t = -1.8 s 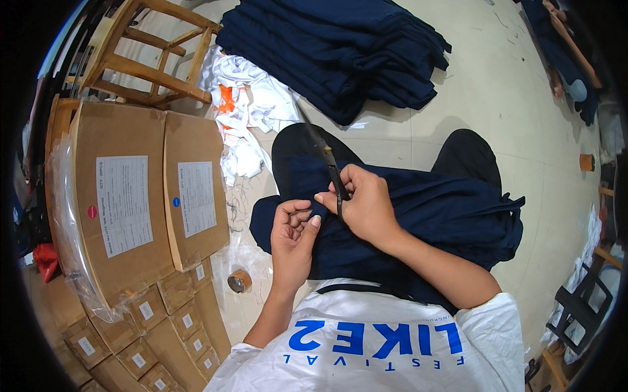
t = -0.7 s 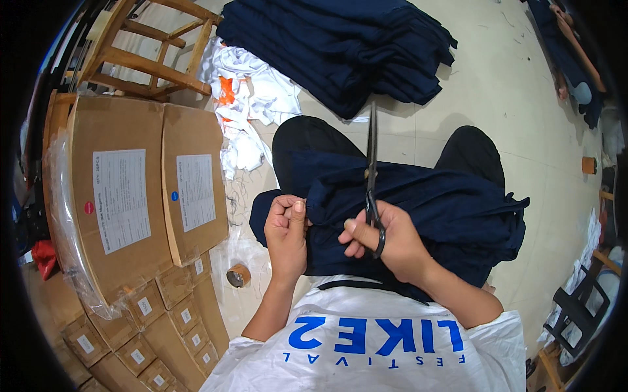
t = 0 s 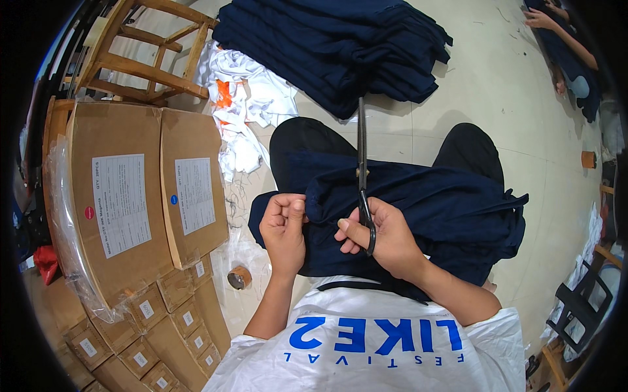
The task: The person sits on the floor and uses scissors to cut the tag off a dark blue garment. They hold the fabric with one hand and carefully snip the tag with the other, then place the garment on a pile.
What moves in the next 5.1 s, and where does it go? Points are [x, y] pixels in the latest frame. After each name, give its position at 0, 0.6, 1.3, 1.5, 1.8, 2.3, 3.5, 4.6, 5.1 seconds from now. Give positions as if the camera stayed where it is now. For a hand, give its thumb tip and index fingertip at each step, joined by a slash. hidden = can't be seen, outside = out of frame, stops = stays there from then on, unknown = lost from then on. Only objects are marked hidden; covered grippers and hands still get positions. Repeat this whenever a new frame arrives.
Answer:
black tailor's scissors: [362, 176] [358, 181] [357, 183] [359, 183] [358, 182] [342, 219] [333, 238] [332, 234] [411, 170]
dark blue garment with yellow-white tag: [402, 208] [400, 208] [400, 210] [401, 209] [401, 208] [396, 210] [390, 208] [393, 208] [381, 211]
left hand: [304, 202]/[301, 195] [310, 201]/[311, 194] [310, 191]/[305, 171] [314, 193]/[311, 176] [300, 182]/[299, 176] [289, 170]/[292, 175] [288, 174]/[292, 181] [293, 180]/[299, 185] [203, 205]/[210, 208]
right hand: [341, 224]/[348, 225] [342, 226]/[349, 230] [343, 230]/[351, 233] [344, 228]/[351, 232] [344, 228]/[351, 232] [341, 256]/[352, 268] [336, 272]/[350, 286] [334, 268]/[348, 284] [408, 209]/[405, 234]

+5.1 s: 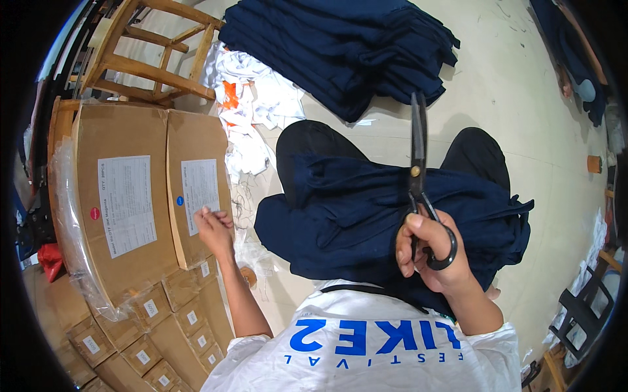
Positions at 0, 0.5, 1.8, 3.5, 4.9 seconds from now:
black tailor's scissors: [417, 176] [395, 173] [337, 142] [340, 250] [341, 249]
dark blue garment with yellow-white tag: [392, 221] [392, 221] [422, 224] [392, 219] [396, 220]
left hand: [209, 207]/[216, 210] [274, 178]/[275, 179] [292, 196]/[294, 201] [288, 193]/[291, 195] [288, 192]/[291, 193]
right hand: [413, 215]/[409, 241] [382, 214]/[385, 224] [326, 185]/[330, 185] [346, 279]/[356, 292] [347, 279]/[357, 292]

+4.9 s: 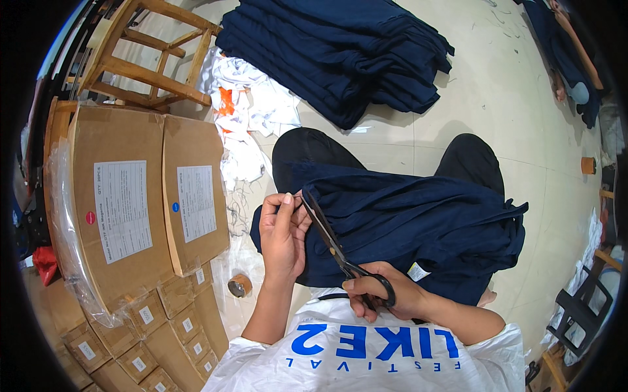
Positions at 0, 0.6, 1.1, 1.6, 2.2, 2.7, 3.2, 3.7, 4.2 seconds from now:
black tailor's scissors: [339, 255] [340, 252] [342, 251] [339, 250] [370, 184] [342, 163] [366, 152] [363, 256] [360, 246]
dark blue garment with yellow-white tag: [395, 225] [396, 225] [397, 225] [397, 225] [424, 220] [410, 225] [415, 226] [396, 227] [393, 226]
left hand: [285, 199]/[288, 200] [288, 201]/[290, 202] [292, 200]/[294, 203] [295, 200]/[297, 201] [299, 200]/[301, 203] [319, 205]/[319, 211] [309, 196]/[313, 201] stops
right hand: [345, 285]/[355, 297] [344, 282]/[355, 294] [347, 281]/[356, 296] [342, 281]/[348, 297] [348, 237]/[368, 231] [336, 203]/[347, 194] [344, 197]/[353, 192] [365, 286]/[379, 306] [360, 277]/[375, 292]

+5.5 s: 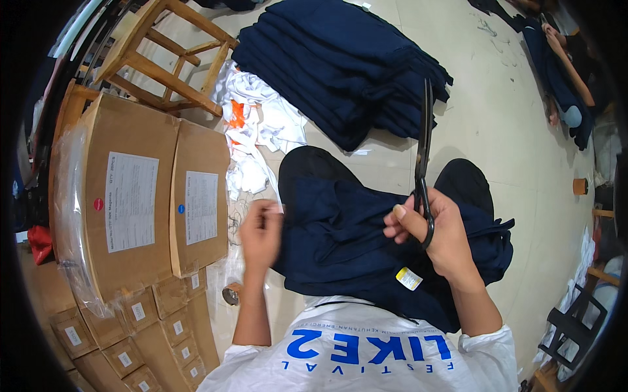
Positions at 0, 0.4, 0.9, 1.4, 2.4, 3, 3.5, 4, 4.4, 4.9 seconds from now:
black tailor's scissors: [422, 167] [393, 153] [368, 166] [371, 167] [475, 189] [532, 220] [533, 218] [470, 254] [461, 259] [464, 285]
dark blue garment with yellow-white tag: [378, 241] [391, 245] [387, 248] [388, 250] [409, 250] [412, 251] [410, 251] [424, 246] stops
left hand: [279, 210]/[273, 207] [315, 199]/[310, 190] [302, 211]/[296, 191] [297, 211]/[293, 195] [268, 227]/[275, 225] [275, 243]/[282, 238] [353, 227]/[351, 221] [421, 260]/[424, 251] [419, 254]/[417, 250] [413, 253]/[410, 249]
right hand: [397, 206]/[404, 210] [384, 189]/[401, 172] [377, 200]/[389, 190] [383, 203]/[395, 191] [481, 218]/[492, 211] [504, 232]/[514, 232] [505, 236]/[513, 239] [444, 282]/[453, 282] [437, 287]/[447, 288] [464, 310]/[479, 309]

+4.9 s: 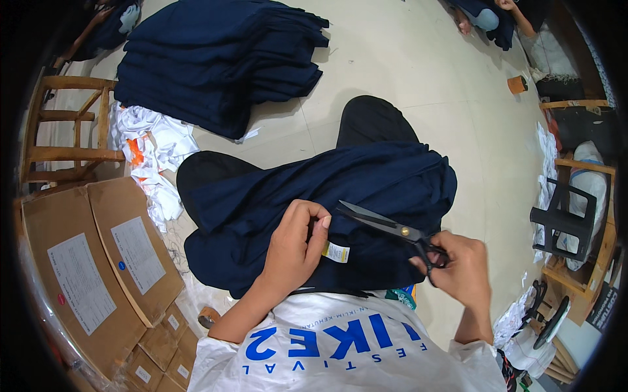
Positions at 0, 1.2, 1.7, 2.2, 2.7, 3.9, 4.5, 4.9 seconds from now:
black tailor's scissors: [406, 232] [412, 213] [410, 213] [411, 212] [415, 218] [411, 212] [410, 214] [426, 183]
left hand: [326, 222]/[322, 218] [324, 232]/[312, 200] [324, 232]/[311, 198] [324, 232]/[310, 198] [324, 232]/[311, 202] [324, 229]/[308, 197] [323, 229]/[306, 197] [330, 240]/[334, 206]
right hand: [417, 260]/[435, 254] [448, 231]/[454, 217] [450, 228]/[453, 217] [450, 230]/[453, 217] [454, 238]/[458, 223] [449, 228]/[452, 219] [443, 233]/[448, 222] [436, 210]/[449, 207]

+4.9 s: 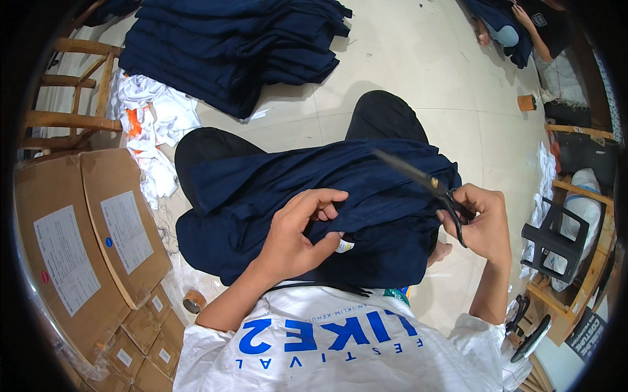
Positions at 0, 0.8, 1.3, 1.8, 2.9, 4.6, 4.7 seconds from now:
black tailor's scissors: [436, 186] [437, 144] [382, 151] [404, 155] [422, 214] [229, 133] [226, 134]
dark blue garment with yellow-white tag: [336, 209] [325, 208] [325, 208] [335, 204] [336, 201] [290, 210] [291, 210]
left hand: [334, 234]/[342, 199] [140, 218]/[150, 220] [303, 212]/[300, 196] [339, 217]/[335, 214] [338, 209]/[332, 209] [241, 216]/[231, 219] [235, 207]/[223, 208]
right hand: [442, 214]/[455, 213] [426, 183]/[439, 182] [381, 200]/[394, 193] [392, 203]/[407, 201] [463, 232]/[468, 223] [233, 164]/[247, 143] [233, 163]/[246, 141]

